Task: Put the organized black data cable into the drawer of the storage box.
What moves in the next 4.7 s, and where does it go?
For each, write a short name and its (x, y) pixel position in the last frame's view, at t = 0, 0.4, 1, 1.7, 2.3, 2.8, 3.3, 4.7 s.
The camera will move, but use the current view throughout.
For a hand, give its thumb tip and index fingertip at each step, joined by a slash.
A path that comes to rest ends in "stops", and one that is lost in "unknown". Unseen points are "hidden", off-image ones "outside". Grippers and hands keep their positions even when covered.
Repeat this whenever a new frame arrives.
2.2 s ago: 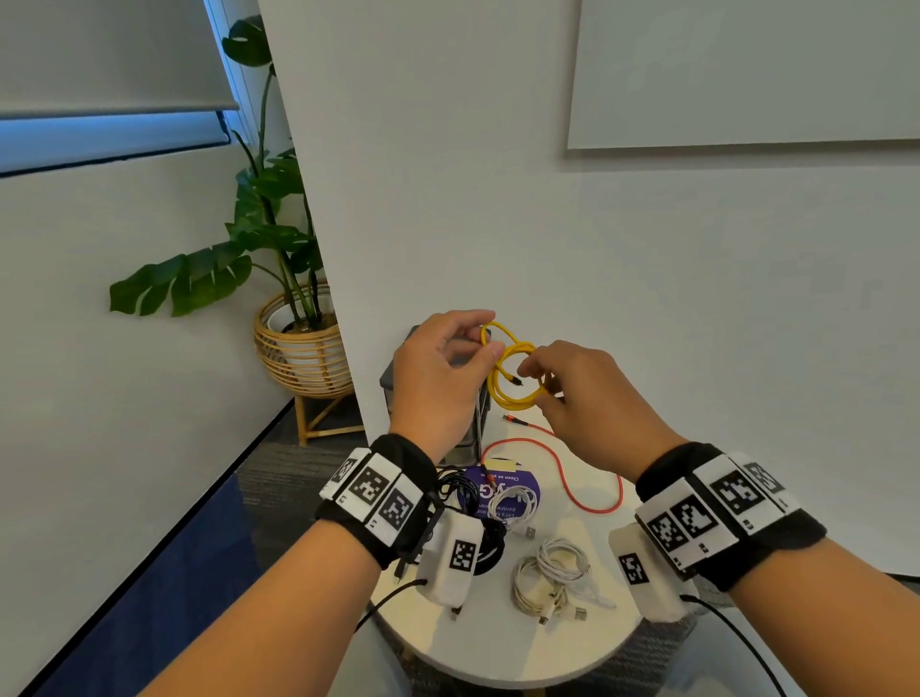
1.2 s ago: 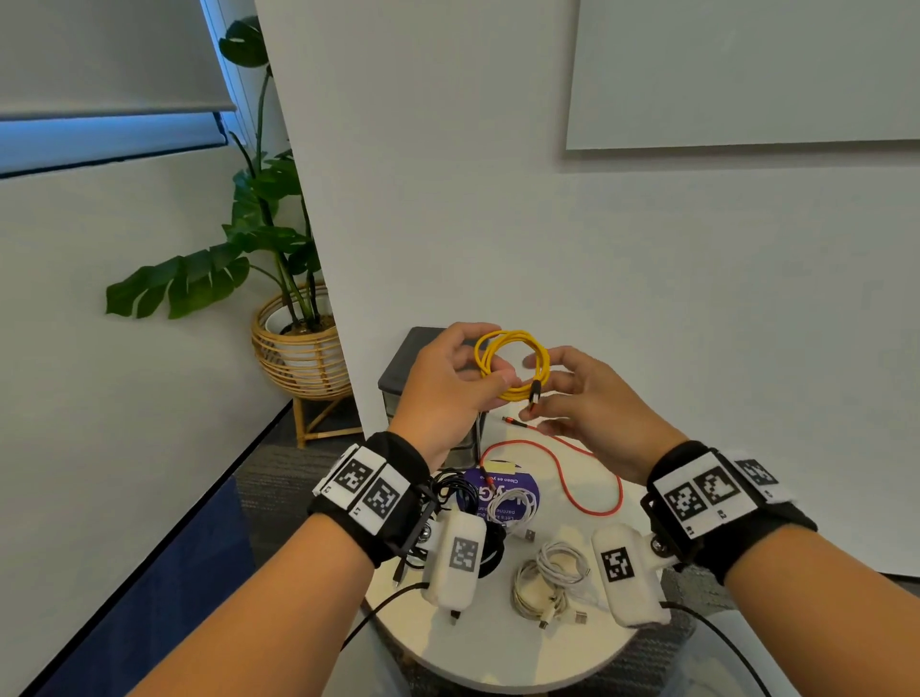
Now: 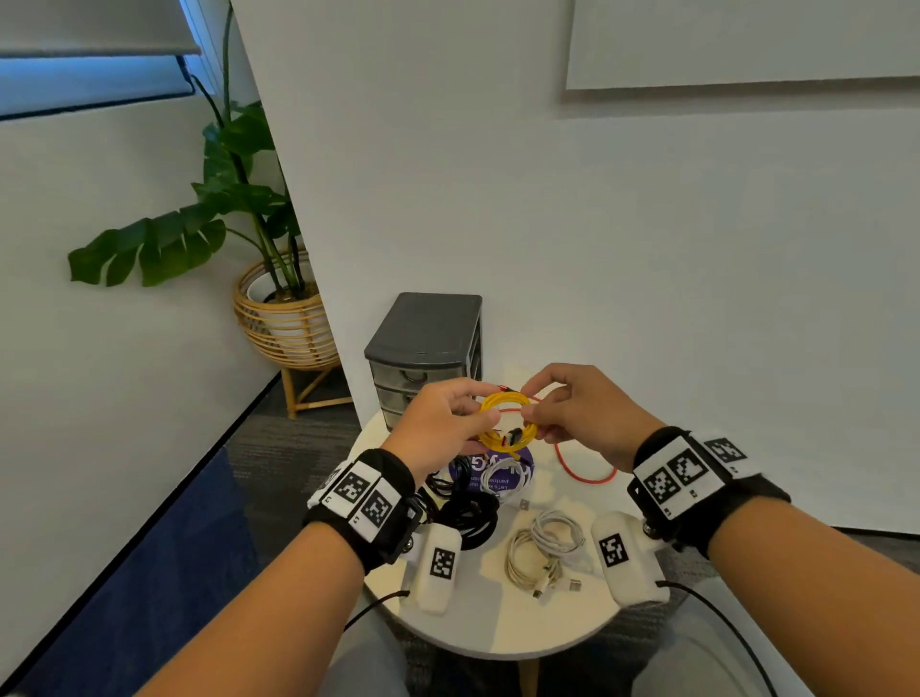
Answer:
yellow data cable: (506, 421) (505, 474) stops
red data cable: (572, 471) (572, 471) (615, 362) (632, 335) (591, 291) (490, 221) (547, 237) (442, 287)
left hand: (499, 412)/(504, 391) (490, 446)/(491, 430) (521, 407)/(528, 403) (533, 391)/(544, 351) (485, 252)/(490, 281) (386, 163)/(444, 173) (481, 233)/(515, 249) (448, 211)/(477, 205)
right hand: (522, 409)/(524, 401) (515, 456)/(522, 454) (565, 430)/(563, 428) (553, 373)/(551, 369) (560, 241)/(555, 256) (514, 235)/(530, 244) (477, 221)/(522, 231) (486, 321)/(500, 357)

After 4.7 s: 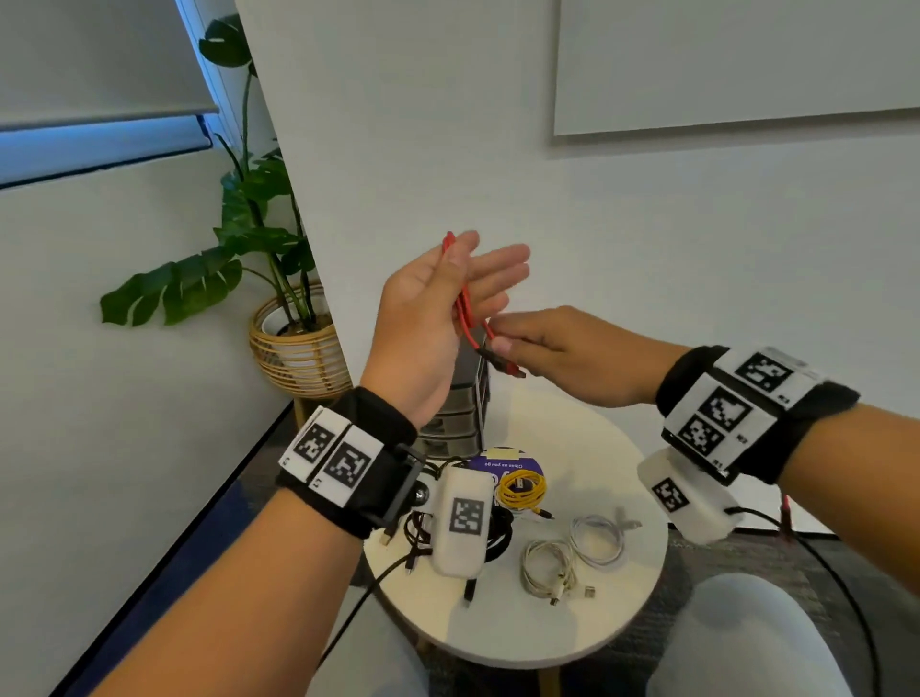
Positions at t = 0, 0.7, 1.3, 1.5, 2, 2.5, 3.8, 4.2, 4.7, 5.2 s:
red data cable: (467, 313) (467, 329) (495, 382) (513, 391) (515, 374) (513, 372) (513, 373) (516, 362) (511, 375) (508, 356)
left hand: (458, 249)/(482, 242) (467, 266)/(498, 268) (503, 338)/(509, 369) (497, 346)/(516, 364) (491, 339)/(507, 342) (494, 332)/(500, 336) (502, 334)/(511, 342) (497, 326)/(507, 330) (499, 334)/(511, 343) (483, 333)/(496, 331)
right hand: (494, 342)/(508, 373) (508, 357)/(527, 386) (496, 348)/(517, 352) (505, 343)/(559, 371) (528, 349)/(517, 365) (535, 325)/(517, 340) (537, 340)/(509, 342) (512, 395)/(509, 357) (521, 437)/(514, 388) (479, 417)/(502, 416)

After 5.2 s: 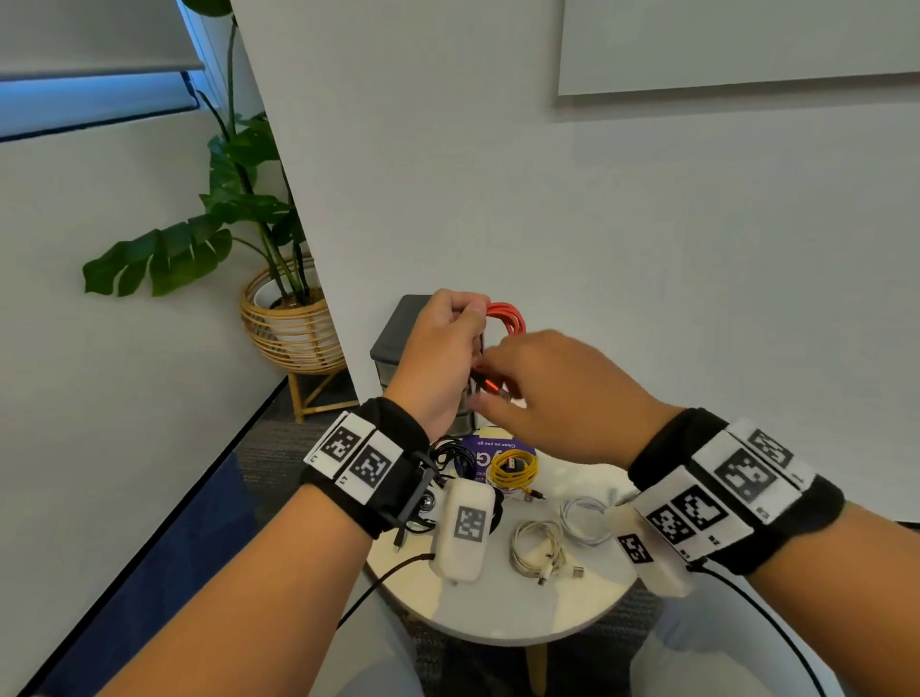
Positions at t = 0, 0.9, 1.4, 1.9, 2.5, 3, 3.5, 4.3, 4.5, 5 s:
red data cable: (502, 331) (472, 356) (463, 335) (477, 316) (506, 320) (501, 322) (485, 314) (490, 334) (484, 341) (506, 376)
left hand: (477, 306)/(491, 304) (465, 312)/(488, 310) (453, 303)/(471, 299) (496, 311)/(490, 280) (524, 317)/(514, 280) (501, 330)/(498, 285) (476, 305)/(488, 281) (474, 309)/(500, 288) (467, 299)/(498, 306) (509, 330)/(529, 338)
right hand: (469, 394)/(493, 394) (484, 361)/(465, 355) (475, 346)/(463, 321) (491, 329)/(487, 283) (521, 311)/(507, 296) (525, 318)/(504, 321) (498, 356)/(492, 346) (484, 353)/(502, 327) (497, 379)/(490, 344) (506, 355)/(505, 331)

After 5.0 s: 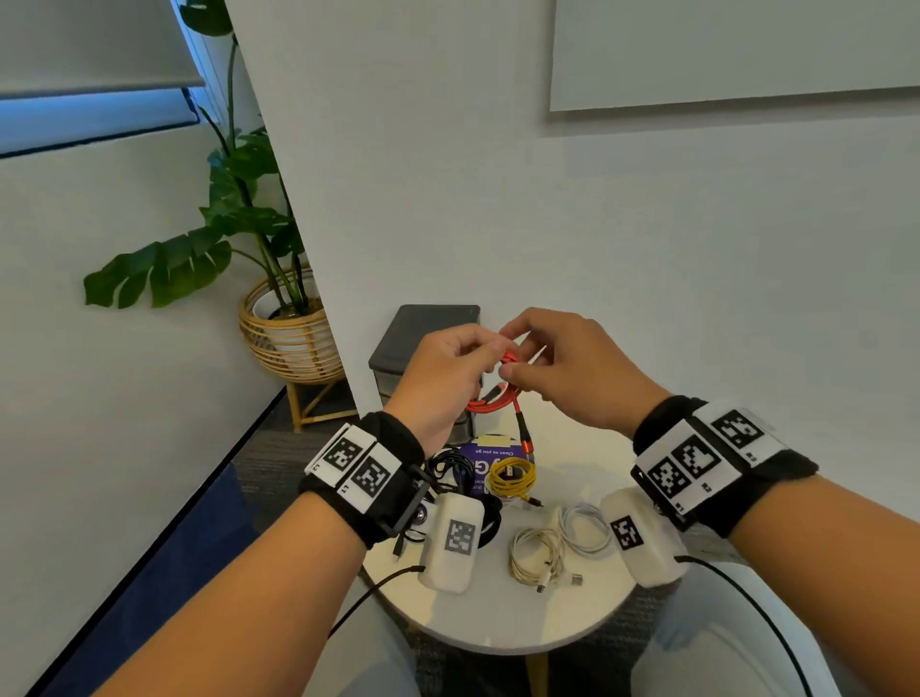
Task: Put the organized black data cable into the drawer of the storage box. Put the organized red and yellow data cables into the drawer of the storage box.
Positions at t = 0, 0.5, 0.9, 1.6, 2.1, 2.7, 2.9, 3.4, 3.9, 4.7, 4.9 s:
yellow data cable: (512, 477) (512, 477) (512, 477) (512, 477) (512, 477) (512, 477) (508, 477) (525, 472) (533, 469) (516, 466) (516, 466)
red data cable: (496, 385) (526, 376) (572, 422) (579, 444) (576, 448) (544, 462) stops
coiled black cable: hidden hidden hidden hidden hidden (405, 464) (408, 467) (439, 476) (448, 481) (440, 486) (435, 483)
coiled black cable: (450, 470) (450, 470) (450, 470) (450, 470) (450, 470) (450, 470) (450, 470) (466, 466) (481, 475) stops
left hand: (501, 339)/(521, 347) (504, 366)/(512, 353) (553, 423)/(554, 414) (556, 444)/(555, 440) (543, 426)/(551, 422) (406, 422)/(409, 430) (415, 451)/(414, 436) (451, 454)/(456, 443) (455, 471)/(469, 459) (444, 476)/(441, 484) (430, 443)/(423, 440)
right hand: (499, 364)/(498, 341) (541, 375)/(551, 361) (578, 432)/(581, 424) (574, 450)/(577, 450) (568, 446)/(574, 450) (491, 418)/(492, 410) (502, 470)/(506, 450) (532, 474)/(539, 472) (547, 471)/(552, 474) (541, 440)/(519, 420) (495, 393)/(469, 360)

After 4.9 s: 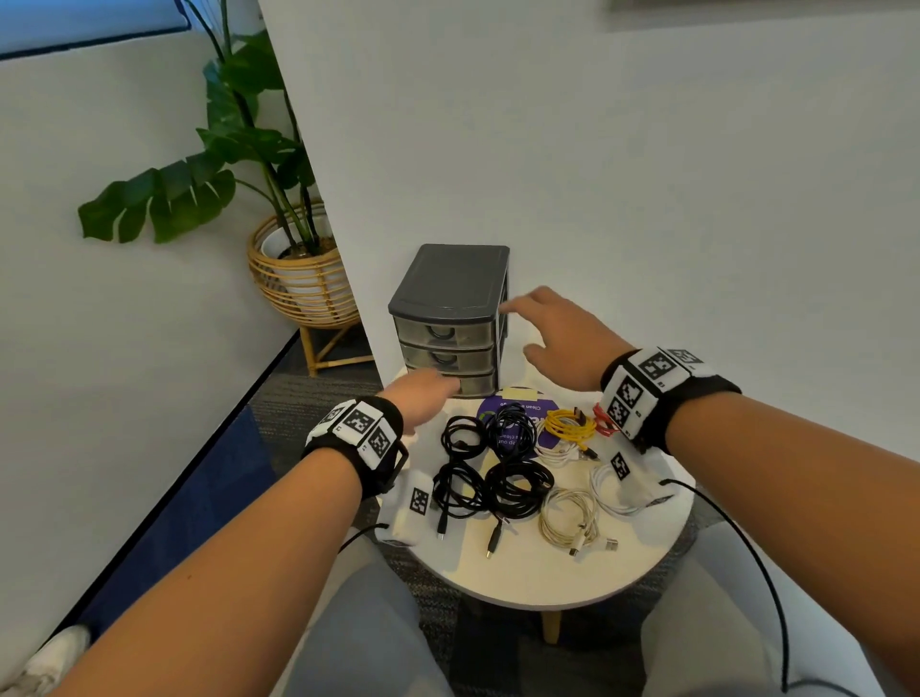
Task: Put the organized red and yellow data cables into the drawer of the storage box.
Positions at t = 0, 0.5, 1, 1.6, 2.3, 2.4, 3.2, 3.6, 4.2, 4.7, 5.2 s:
red data cable: (604, 421) (604, 421) (604, 421) (604, 421) (604, 421) (604, 421) (604, 421) (604, 421) (615, 419) (614, 409) (460, 303)
translucent plastic drawer: (444, 333) (444, 333) (443, 335) (441, 336) (437, 351) (435, 360) (432, 376) stops
left hand: (456, 396)/(446, 392) (426, 315)/(409, 321) (439, 334)/(401, 330) (432, 337)/(392, 338) (402, 342)/(381, 324) (395, 356)/(378, 330) (390, 322)/(397, 295) (389, 325)/(397, 295) (385, 329)/(398, 297) (384, 336)/(402, 299) (387, 342)/(404, 328)
right hand: (529, 345)/(501, 307) (482, 312)/(479, 304) (490, 310)/(477, 299) (494, 317)/(479, 304) (497, 309)/(484, 313) (494, 311)/(483, 312) (494, 309)/(483, 313) (587, 307)/(560, 304) (621, 402)/(620, 401) (627, 400)/(624, 394) (480, 301)/(477, 290)

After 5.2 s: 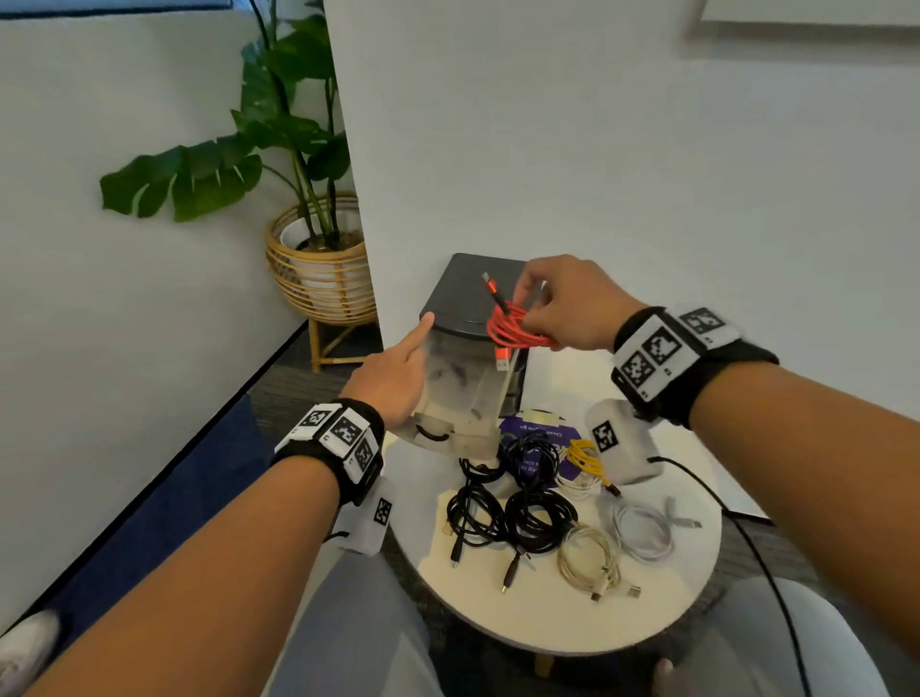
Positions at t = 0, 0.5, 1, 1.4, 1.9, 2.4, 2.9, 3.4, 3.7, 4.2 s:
yellow data cable: (585, 458) (585, 458) (585, 458) (585, 458) (585, 458) (591, 450) (506, 340) (444, 376) stops
red data cable: (515, 326) (456, 378) (465, 356) (463, 348) (480, 352) stops
left hand: (417, 353)/(432, 338) (411, 350)/(432, 310) (411, 373)/(414, 368) (414, 358)/(426, 326) (411, 355)/(431, 314) (417, 348)/(436, 305) (415, 353)/(439, 309) (422, 356)/(438, 329) (422, 358)/(433, 305) (422, 357)/(436, 308)
right hand: (522, 322)/(520, 309) (458, 363)/(448, 356) (481, 358)/(460, 348) (459, 356)/(447, 339) (592, 439)/(578, 425) (604, 440)/(604, 437) (521, 324)/(519, 326) (454, 359)/(466, 360) (460, 373)/(459, 372) (547, 415)/(543, 423)

